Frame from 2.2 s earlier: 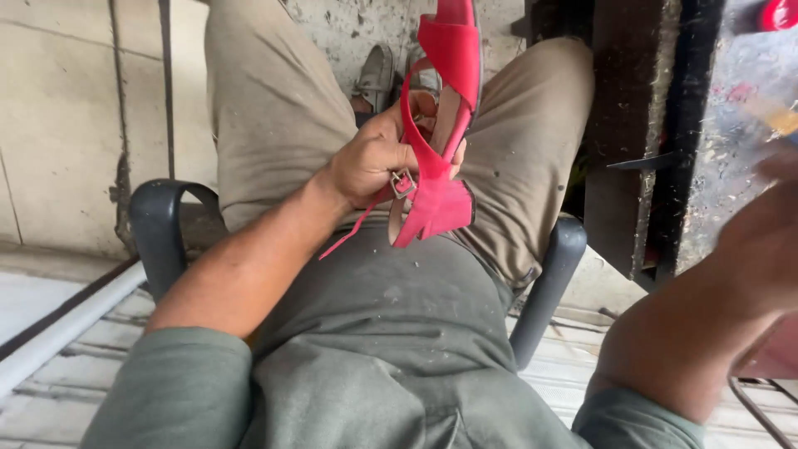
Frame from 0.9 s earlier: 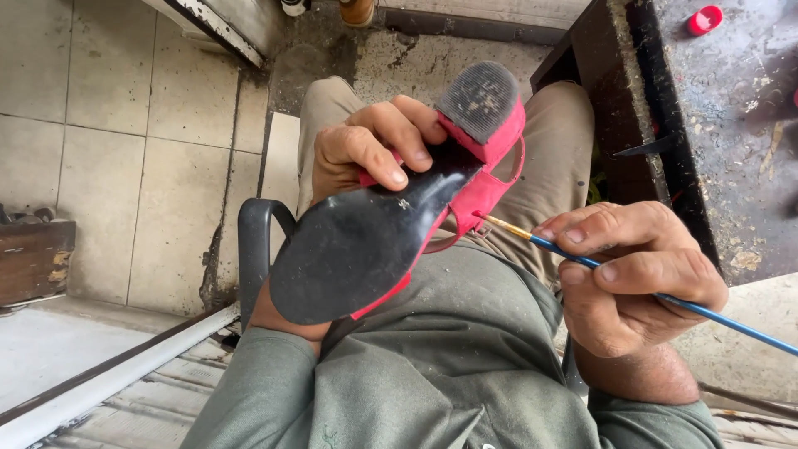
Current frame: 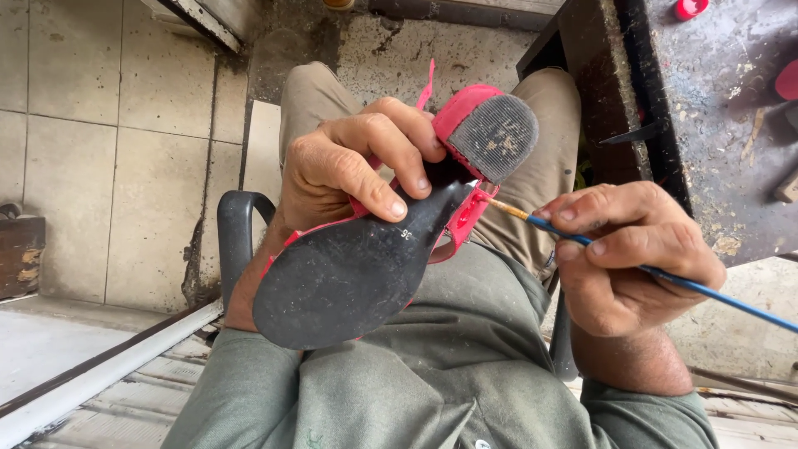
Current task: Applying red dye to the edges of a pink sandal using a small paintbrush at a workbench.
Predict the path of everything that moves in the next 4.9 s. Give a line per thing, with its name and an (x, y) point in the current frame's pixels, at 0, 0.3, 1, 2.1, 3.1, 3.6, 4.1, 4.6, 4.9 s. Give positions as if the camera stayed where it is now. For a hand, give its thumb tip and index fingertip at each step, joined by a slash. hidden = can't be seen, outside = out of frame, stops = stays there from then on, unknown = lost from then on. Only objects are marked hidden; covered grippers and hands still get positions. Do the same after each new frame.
pink block-heel sandal: (405, 227) (406, 228) (406, 228) (406, 227) (394, 212) (393, 203) (390, 196) (391, 198) (395, 204)
small blue paintbrush: (638, 264) (623, 290) (634, 266) (624, 265) (609, 269) (604, 285) (598, 278) (609, 248) (603, 268)
left hand: (394, 237)/(397, 220) (403, 244)/(404, 224) (402, 233)/(402, 221) (407, 232)/(403, 221) (385, 219)/(396, 199) (382, 205)/(391, 191) (374, 188)/(380, 172) (375, 202)/(383, 185) (386, 201)/(392, 192)
right hand: (568, 242)/(597, 256) (552, 266)/(579, 282) (556, 234)/(582, 255) (545, 230)/(569, 252) (532, 268)/(552, 276) (527, 267)/(537, 269) (528, 238)/(542, 257) (524, 219)/(545, 239) (515, 234)/(533, 254)

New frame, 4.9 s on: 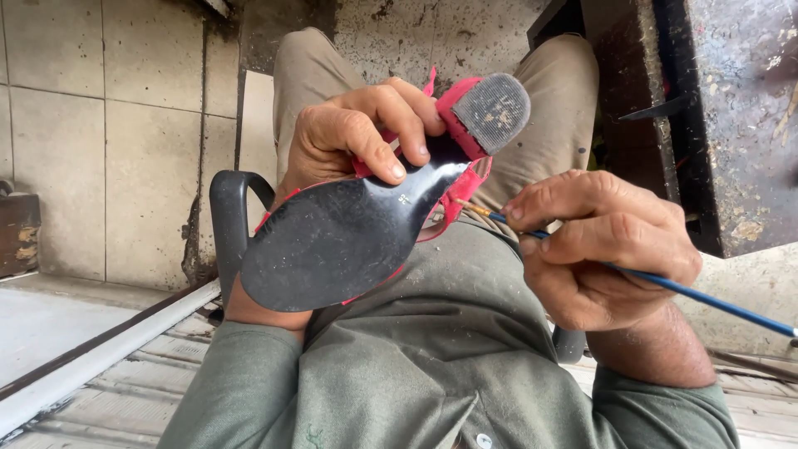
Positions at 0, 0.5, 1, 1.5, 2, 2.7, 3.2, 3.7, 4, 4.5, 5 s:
pink block-heel sandal: (397, 197) (394, 197) (392, 85) (446, 42) (465, 49) (476, 125) (472, 133) (464, 142) (462, 139) (464, 143) (483, 140)
small blue paintbrush: (626, 269) (639, 241) outside outside (781, 31) (620, 204) (632, 230) (626, 221) (613, 254) (602, 266) (624, 241)
left hand: (386, 194)/(393, 183) (382, 198)/(391, 180) (396, 102)/(396, 79) (444, 73)/(447, 47) (447, 68)/(462, 48) (457, 157)/(488, 105) (420, 180)/(485, 124) (428, 167)/(481, 128) (434, 169)/(471, 125) (422, 167)/(475, 135) (451, 194)/(489, 134)
right hand: (528, 229)/(548, 252) (543, 202)/(556, 226) outside outside unknown

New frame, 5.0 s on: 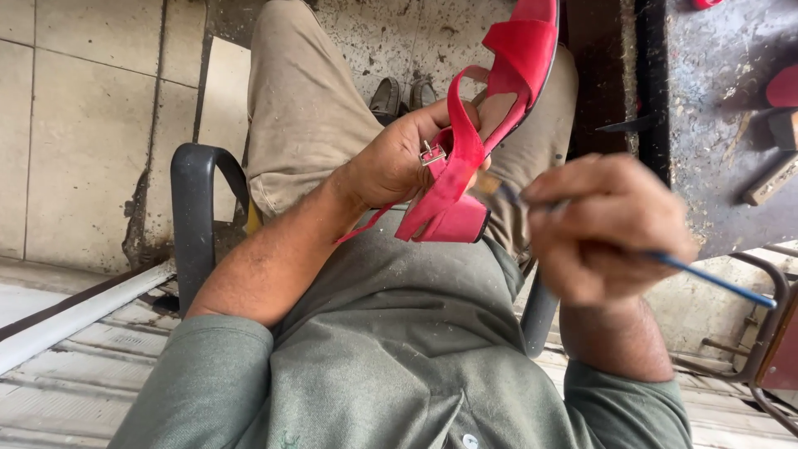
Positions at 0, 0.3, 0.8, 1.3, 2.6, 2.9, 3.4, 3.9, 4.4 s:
pink block-heel sandal: (484, 131) (481, 134) (493, 132) (492, 135) (463, 126) (459, 122) (470, 119) stops
small blue paintbrush: (621, 239) (625, 233) (644, 221) (649, 236) (797, 1) (764, 7) (598, 209) (601, 221) (589, 249)
left hand: (450, 182)/(487, 127) (475, 175)/(475, 144) (462, 188)/(471, 149) (464, 198)/(477, 149) (434, 154)/(465, 121) (428, 158)/(461, 121) (433, 171)/(475, 108) (456, 181)/(485, 106) (436, 180)/(482, 89)
right hand: (543, 220)/(549, 241) (550, 196)/(569, 217) (558, 196)/(572, 213) (550, 206)/(567, 224) (766, 5)/outside (784, 54)/(766, 61) (534, 200)/(552, 211) (538, 195)/(555, 210) (528, 222)/(541, 235)

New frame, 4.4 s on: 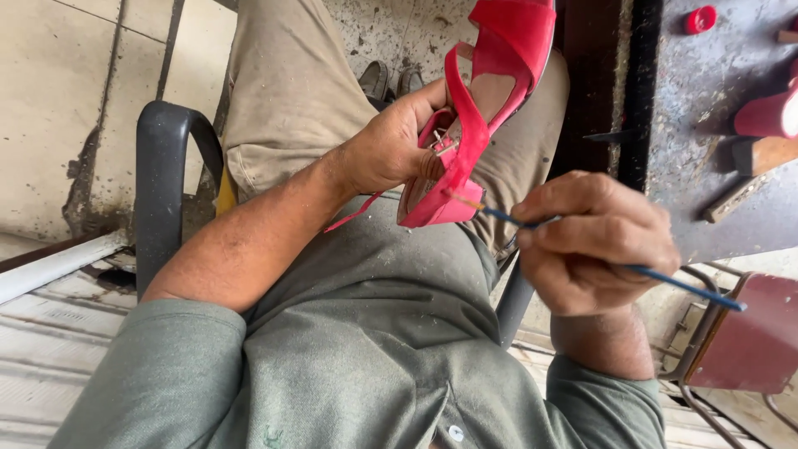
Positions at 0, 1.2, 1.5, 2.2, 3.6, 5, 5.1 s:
pink block-heel sandal: (480, 112) (484, 118) (482, 114) (478, 121) (473, 129) (541, 18) (540, 9)
small blue paintbrush: (594, 251) (607, 240) (604, 241) (607, 233) (569, 253) (783, 40) (780, 38)
left hand: (445, 169)/(492, 82) (460, 177)/(486, 112) (456, 172)/(488, 110) (465, 167)/(465, 135) (430, 146)/(467, 131) (515, 55)/(530, 47) (512, 44)/(531, 42)
right hand: (535, 220)/(548, 234) (542, 202)/(555, 216) (530, 210)/(540, 225) (539, 210)/(540, 233) (523, 209)/(527, 228) (756, 29)/(763, 23) (752, 29)/(760, 22)

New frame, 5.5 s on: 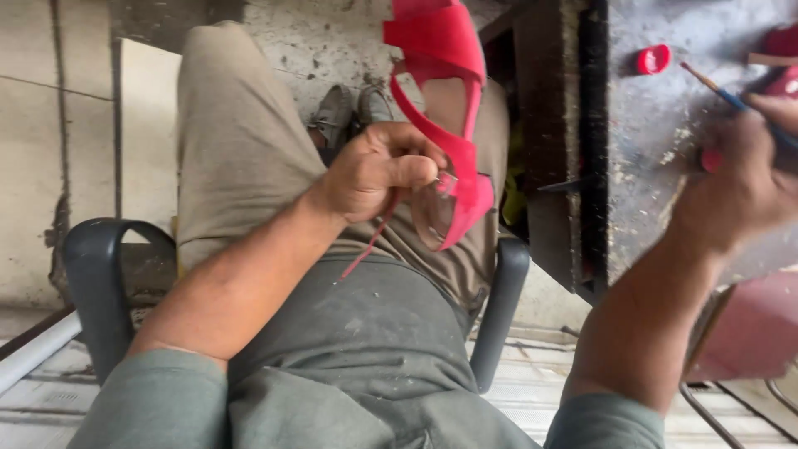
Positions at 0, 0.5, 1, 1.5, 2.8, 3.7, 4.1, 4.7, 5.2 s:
pink block-heel sandal: (446, 122) (443, 171) (427, 198) (421, 202) (416, 219) stops
small blue paintbrush: (746, 110) (623, 363) (542, 425) (540, 437) (561, 431) (548, 429) (556, 430) (550, 448) outside
left hand: (433, 168)/(442, 163) (435, 210)/(445, 203) (433, 244)/(434, 239) (427, 243)/(436, 241) (419, 257)/(423, 254) (417, 262)/(418, 259) (420, 270)/(421, 257) (426, 277)/(425, 261) (429, 276)/(426, 264)
right hand: (747, 114)/(736, 116) (568, 332)/(594, 345) (500, 435)/(510, 430) (503, 434)/(515, 441) (497, 385)/(517, 395) (492, 387)/(503, 392) (496, 388)/(511, 399) (483, 392)/(496, 407) (472, 401)/(484, 417)

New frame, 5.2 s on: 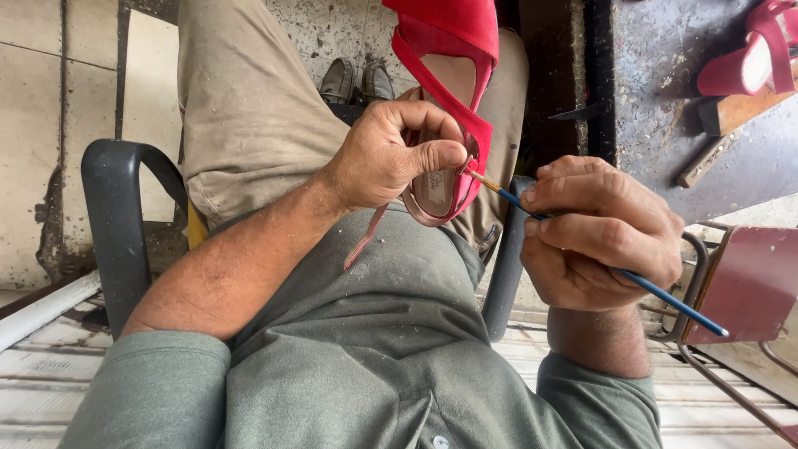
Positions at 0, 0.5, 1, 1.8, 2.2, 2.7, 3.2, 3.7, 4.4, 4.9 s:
pink block-heel sandal: (451, 97) (450, 100) (441, 98) (429, 80) (451, 96) (456, 100) (427, 98) (360, 69) (408, 96) (393, 98)
small blue paintbrush: (596, 252) (595, 244) (599, 241) (608, 215) (492, 181) (550, 165) (584, 184) (520, 126) (504, 95) (774, 38)
left hand: (467, 155)/(462, 146) (466, 159)/(459, 151) (452, 149)/(448, 142) (463, 142)/(440, 141) (461, 124)/(411, 163) (464, 136)/(446, 163) (420, 143)/(442, 125) (406, 148)/(389, 76) (401, 63)/(412, 55) (420, 39)/(424, 34)
right hand: (533, 215)/(543, 236) (532, 206)/(545, 227) (535, 204)/(545, 224) (555, 199)/(547, 210) (461, 177)/(460, 167) (481, 172)/(497, 162) (547, 164)/(518, 167) (456, 130)/(483, 101) (467, 108)/(497, 77) (776, 9)/(751, 20)

